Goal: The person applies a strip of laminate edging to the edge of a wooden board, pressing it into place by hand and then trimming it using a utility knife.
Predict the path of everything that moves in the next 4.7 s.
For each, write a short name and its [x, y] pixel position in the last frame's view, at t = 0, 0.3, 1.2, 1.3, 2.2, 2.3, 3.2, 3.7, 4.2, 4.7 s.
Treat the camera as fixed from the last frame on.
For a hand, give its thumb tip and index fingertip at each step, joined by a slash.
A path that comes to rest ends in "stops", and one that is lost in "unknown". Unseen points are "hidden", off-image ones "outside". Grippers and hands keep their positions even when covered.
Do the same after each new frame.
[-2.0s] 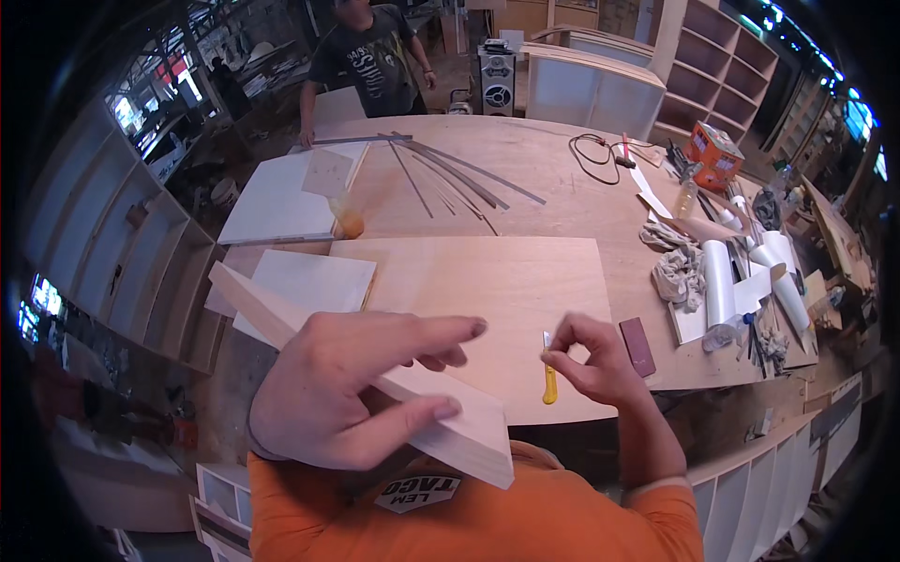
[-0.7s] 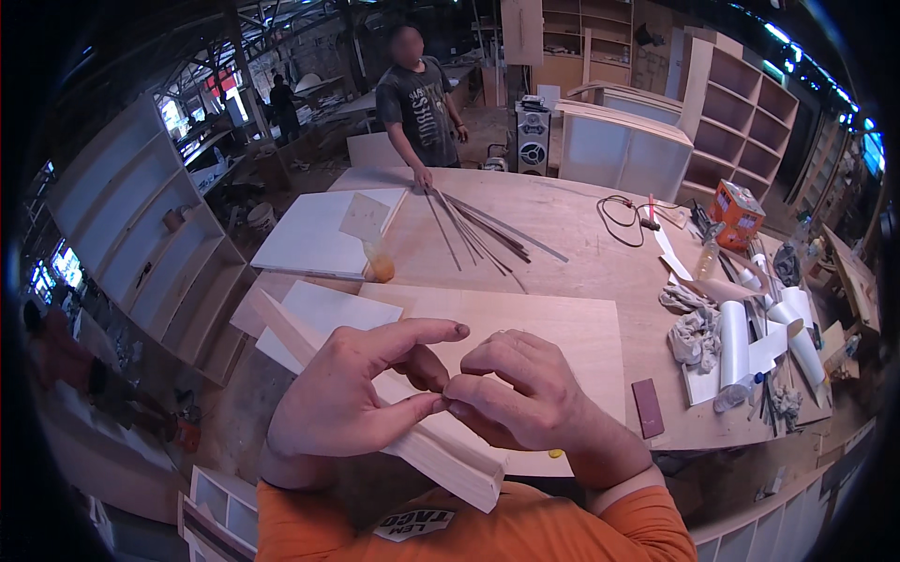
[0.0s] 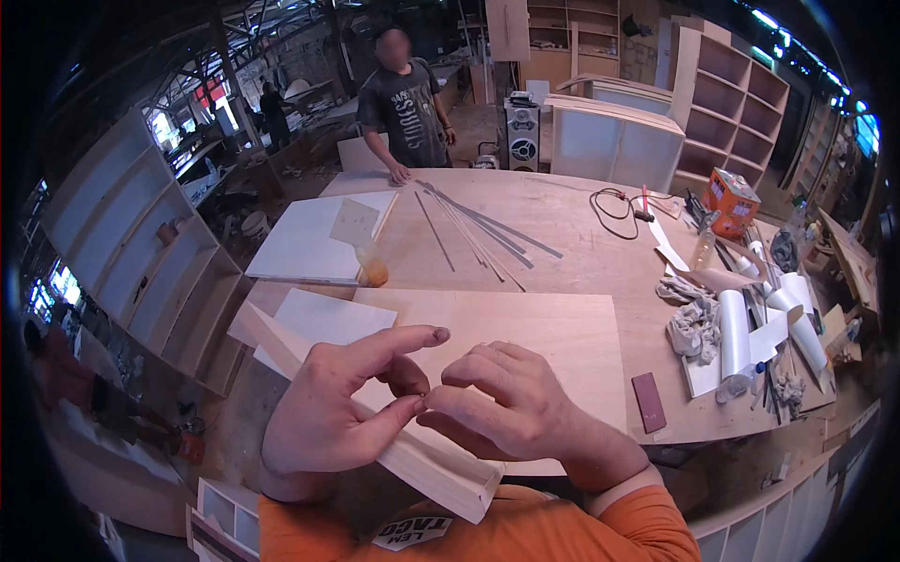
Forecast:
white laminated board with pale edges: [387, 417] [389, 412] [376, 416] [375, 416] [372, 427] [370, 429] [385, 422] [402, 416] [403, 409] [431, 412]
left hand: [413, 401]/[438, 333] [419, 405]/[442, 340] [414, 403]/[431, 320] [414, 403]/[433, 321] [403, 402]/[437, 343] [403, 404]/[435, 346] [413, 403]/[432, 326] [411, 411]/[418, 331] [417, 396]/[423, 316] [410, 384]/[405, 289]
right hand: [444, 411]/[436, 394] [446, 400]/[446, 382] [446, 404]/[461, 387] [444, 406]/[461, 388] [441, 410]/[462, 398] [441, 412]/[461, 400] [471, 396]/[480, 383] [459, 381]/[440, 363] [469, 402]/[462, 383] [536, 304]/[586, 235]

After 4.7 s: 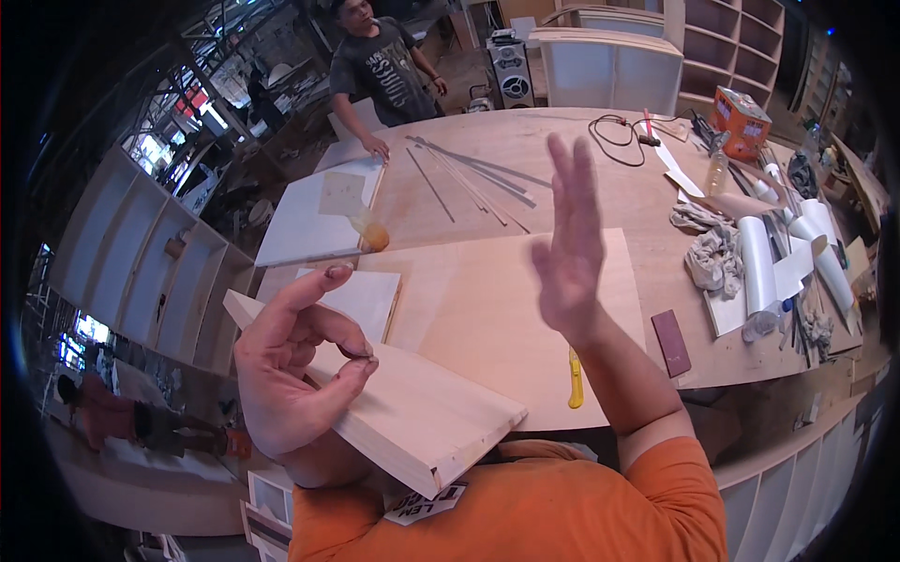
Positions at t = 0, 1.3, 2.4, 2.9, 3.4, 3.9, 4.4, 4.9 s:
white laminated board with pale edges: [387, 393] [406, 350] [401, 337] [406, 335] [433, 318] [451, 239] [534, 274] [624, 278]
left hand: [366, 364]/[340, 268] [337, 267]/[253, 202] [261, 248]/[239, 243] [266, 241]/[241, 231] [309, 309]/[298, 300] [373, 358]/[367, 349] [367, 363]/[367, 353] [404, 392]/[399, 379]
right hand: [503, 258]/[546, 170] [483, 400]/[466, 372] [515, 388]/[514, 374] [517, 384]/[516, 376] [519, 396]/[519, 378] [537, 342]/[540, 332] [628, 297]/[611, 284] [664, 303]/[651, 307]

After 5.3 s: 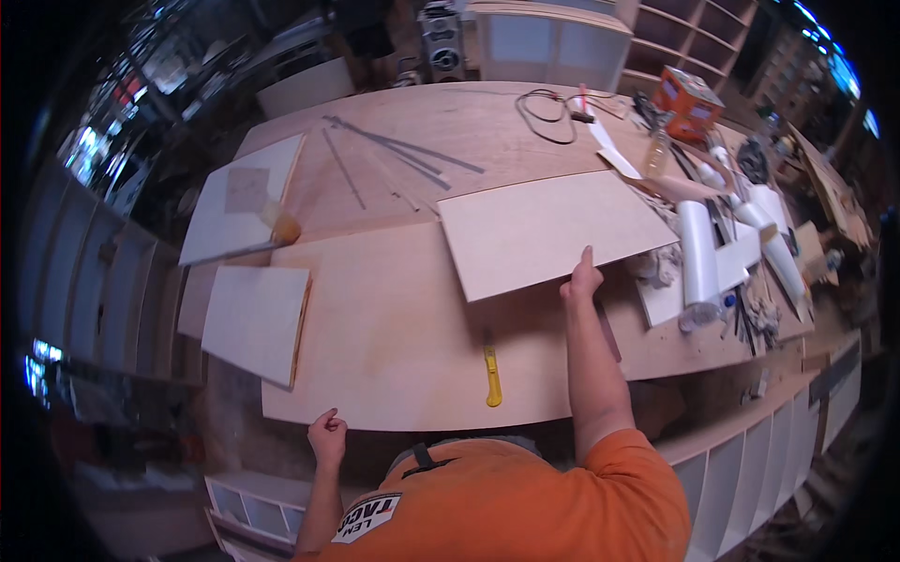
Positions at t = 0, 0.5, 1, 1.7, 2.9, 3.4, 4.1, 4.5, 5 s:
white laminated board with pale edges: [551, 229] [546, 208] stops
left hand: [341, 424]/[333, 411] [355, 506]/[354, 499] [369, 512]/[363, 502] [351, 500]/[348, 492] [404, 537]/[409, 541] [316, 531]/[322, 535] [266, 499]/[269, 503] [262, 507]/[270, 509] [284, 470]/[293, 471]
right hand: [588, 246]/[577, 254] [579, 226]/[566, 240] [574, 239]/[569, 254] [404, 375]/[405, 373] [302, 435]/[303, 430] [275, 422]/[280, 416] [260, 389]/[265, 385] [218, 398]/[221, 394] [210, 488]/[212, 487]

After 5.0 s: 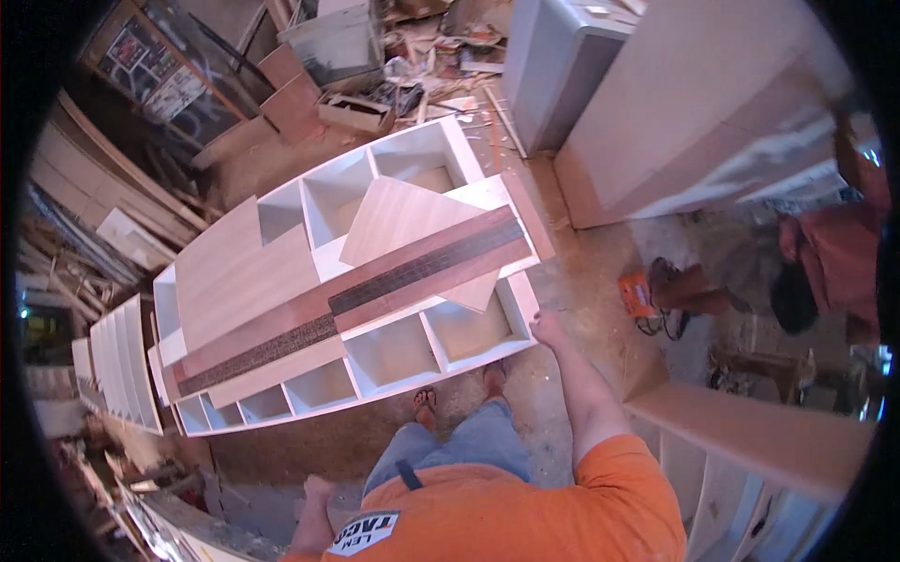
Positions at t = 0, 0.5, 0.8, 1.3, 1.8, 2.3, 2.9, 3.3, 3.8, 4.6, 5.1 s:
dark laminate edging strip: [426, 270] [426, 270] [432, 267] [433, 271] [427, 273] [418, 267] [371, 290] [268, 329] [132, 413] outside outside
narrow dark laminate edging strip: [425, 264] [425, 264] [431, 263] [431, 266] [426, 267] [417, 262] [366, 300] [257, 360] [134, 478] outside outside
left hand: [330, 485]/[323, 484] [398, 527]/[392, 527] [411, 534]/[406, 534] [421, 543]/[418, 541] [423, 533]/[424, 530] [424, 520]/[424, 515] [437, 507]/[438, 503] [426, 514]/[426, 509] [404, 509]/[405, 507] [293, 548]/[283, 541] outside/[243, 561]
right hand: [530, 326]/[535, 319] [513, 244]/[523, 229] [512, 243]/[521, 229] [516, 246]/[519, 233] [513, 238]/[511, 235] [495, 235]/[493, 233] [381, 238]/[383, 239] [253, 245]/[258, 242] [76, 425]/[75, 415] [127, 519]/[128, 521] outside

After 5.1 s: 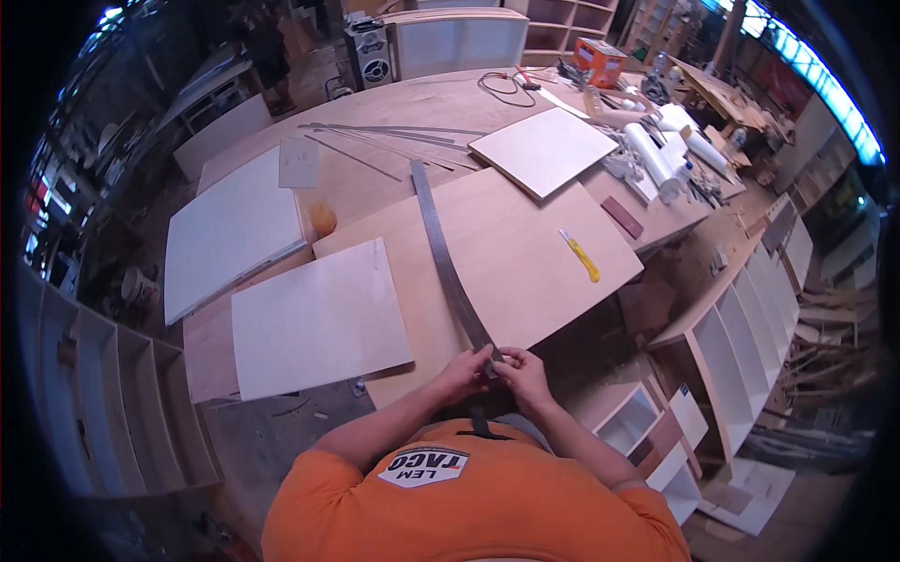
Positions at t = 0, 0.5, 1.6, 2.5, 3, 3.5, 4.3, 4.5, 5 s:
white board with glued edge and overhanging edging: [321, 320] [321, 320] [321, 320] [321, 320] [321, 320] [321, 320] [321, 315] [322, 317] [375, 323]
dark laminate edging strip: [443, 260] [449, 247] [415, 282] [411, 272] [463, 280] [511, 208] [625, 206] [611, 200] [561, 229]
narrow dark laminate edging strip: [449, 260] [467, 246] hidden [539, 164] stops
left hand: [489, 346]/[496, 362] [487, 340]/[492, 341] [384, 426]/[373, 419] [444, 372]/[439, 365] [476, 362]/[472, 347] [336, 378]/[297, 387] [304, 359]/[306, 356] [311, 357]/[308, 353] [360, 370]/[360, 366]
right hand: [498, 364]/[500, 352] [522, 322]/[511, 311] outside [563, 228]/[568, 217] [468, 250]/[449, 249] [485, 211]/[486, 187] [581, 253]/[583, 235] [578, 247]/[579, 229] [561, 260]/[555, 251]

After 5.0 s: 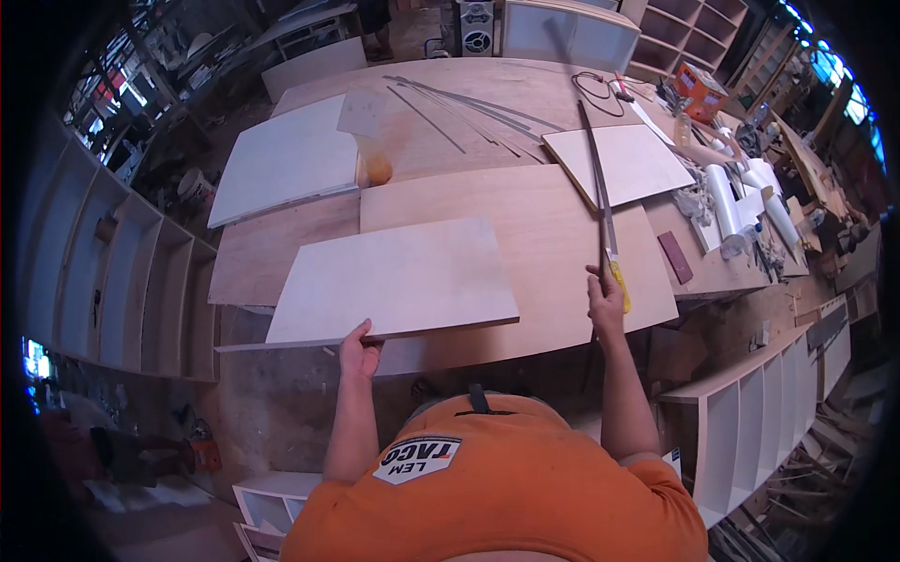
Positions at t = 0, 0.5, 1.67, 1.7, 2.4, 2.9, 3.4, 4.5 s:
white board with glued edge and overhanging edging: [394, 281] [405, 291] [393, 179] [399, 180] [386, 159] [285, 109] [329, 83] [518, 173]
dark laminate edging strip: [603, 246] [563, 238] [554, 292] stops
left hand: [365, 320]/[367, 317] [372, 334]/[373, 334] [330, 224]/[359, 208] [336, 222]/[366, 206] [306, 240]/[328, 210] [263, 226]/[253, 229] [224, 176]/[220, 169] [237, 187]/[345, 147]
right hand: [592, 277]/[589, 266] [543, 279]/[566, 267] [536, 336]/[521, 282] [540, 340]/[522, 282] [670, 266]/[690, 199] [540, 215]/[604, 143] [611, 150]/[641, 94] [608, 64]/[604, 58]

